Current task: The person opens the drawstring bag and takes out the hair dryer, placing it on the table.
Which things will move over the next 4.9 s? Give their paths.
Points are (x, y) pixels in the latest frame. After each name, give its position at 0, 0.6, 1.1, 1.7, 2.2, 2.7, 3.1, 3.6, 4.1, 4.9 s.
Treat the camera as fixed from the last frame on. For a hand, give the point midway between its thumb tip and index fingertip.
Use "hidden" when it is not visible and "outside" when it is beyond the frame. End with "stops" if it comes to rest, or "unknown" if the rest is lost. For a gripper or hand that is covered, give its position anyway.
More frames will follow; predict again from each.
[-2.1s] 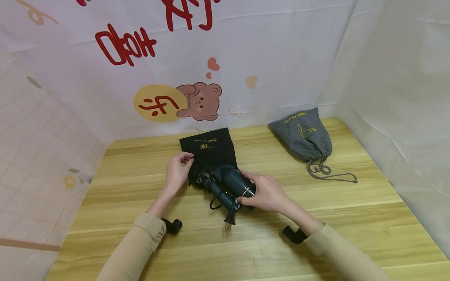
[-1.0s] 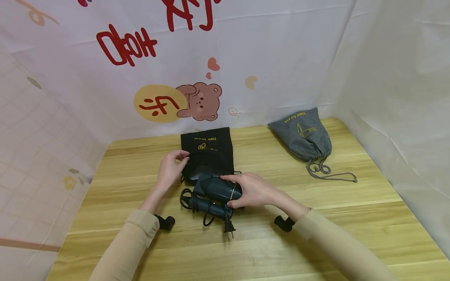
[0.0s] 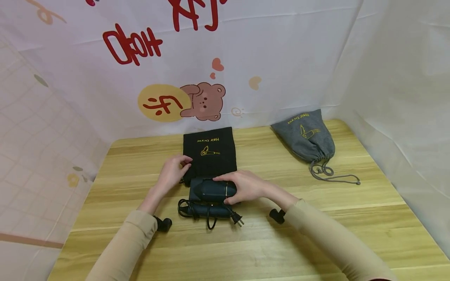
left hand: (191, 163) (192, 167) (192, 170) (192, 169) (189, 165) (190, 166) (201, 170) (224, 172) (248, 173) (272, 170)
right hand: (218, 192) (218, 191) (217, 189) (217, 188) (222, 185) (236, 187) (255, 180) (279, 167) (299, 158) (314, 150)

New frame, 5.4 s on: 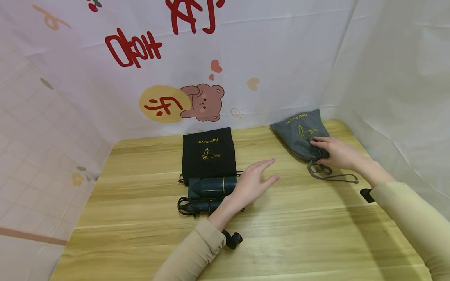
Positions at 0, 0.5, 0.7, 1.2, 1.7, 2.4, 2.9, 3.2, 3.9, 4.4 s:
gray drawstring bag: (303, 136) (302, 135) (301, 136) (299, 139) (295, 142) (290, 147) (287, 149) (286, 151) (282, 150) (281, 150)
left hand: (279, 168) (281, 167) (281, 167) (283, 166) (282, 166) (277, 167) (272, 172) (270, 172) stops
right hand: (316, 153) (314, 152) (312, 153) (301, 154) (290, 159) (279, 164) (275, 168) (276, 172) (272, 167) (271, 166)

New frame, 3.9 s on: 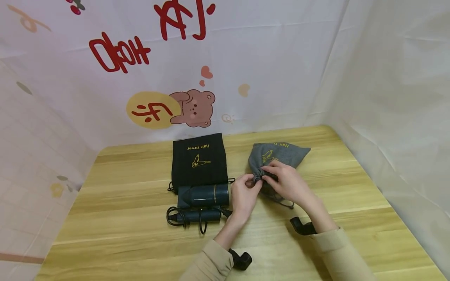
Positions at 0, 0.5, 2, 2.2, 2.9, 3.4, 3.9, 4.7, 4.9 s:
right hand: (263, 174) (263, 173) (265, 171) (268, 169) (283, 160) (286, 159) (285, 159) (300, 153) (292, 155)

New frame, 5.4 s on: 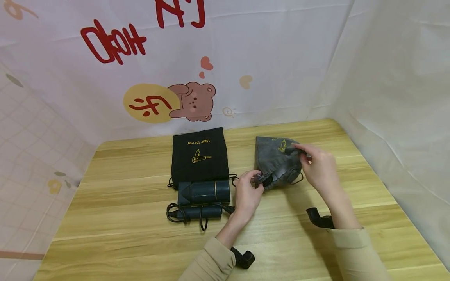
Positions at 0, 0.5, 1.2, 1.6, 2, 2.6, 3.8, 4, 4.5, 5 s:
left hand: (264, 179) (262, 179) (264, 178) (268, 177) (263, 170) (269, 165) (279, 162) (277, 164) (270, 159) (265, 155)
right hand: (301, 149) (312, 145) (314, 143) (308, 145) (297, 153) (297, 162) (287, 185) (288, 185) (289, 179) (291, 172)

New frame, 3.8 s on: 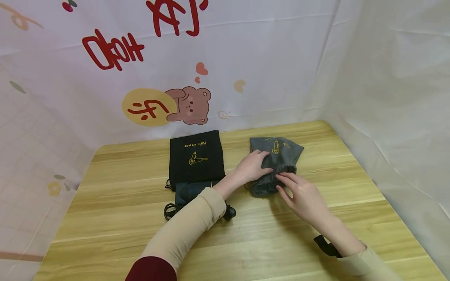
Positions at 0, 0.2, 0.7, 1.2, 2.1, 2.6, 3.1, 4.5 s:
gray drawstring bag: (277, 158) (277, 159) (276, 158) (273, 155) (270, 153) (270, 153) (270, 153) (274, 156)
left hand: (272, 162) (270, 164) (264, 159) (258, 155) (254, 159) (256, 160) (255, 160) (270, 158)
right hand: (279, 183) (280, 183) (281, 177) (283, 171) (269, 174) (268, 178) (268, 178) (277, 186)

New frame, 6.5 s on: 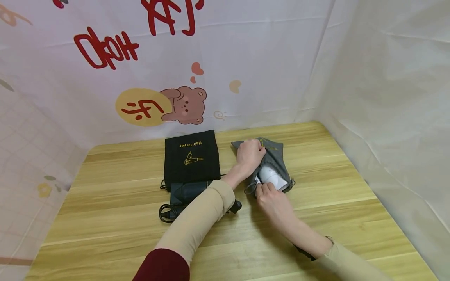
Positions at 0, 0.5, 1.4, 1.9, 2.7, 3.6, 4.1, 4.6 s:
gray drawstring bag: (269, 158) (263, 156) (261, 159) (261, 158) (261, 156) (257, 152) (255, 149) (254, 147)
white hair dryer: (271, 178) (270, 174) (271, 178) (271, 178) (273, 176) (273, 172) (271, 167) (270, 165)
left hand: (261, 151) (256, 148) (255, 159) (255, 163) (254, 153) (249, 164) (245, 159) (244, 159)
right hand: (264, 191) (267, 190) (263, 191) (264, 190) (268, 195) (269, 190) (266, 183) (261, 180)

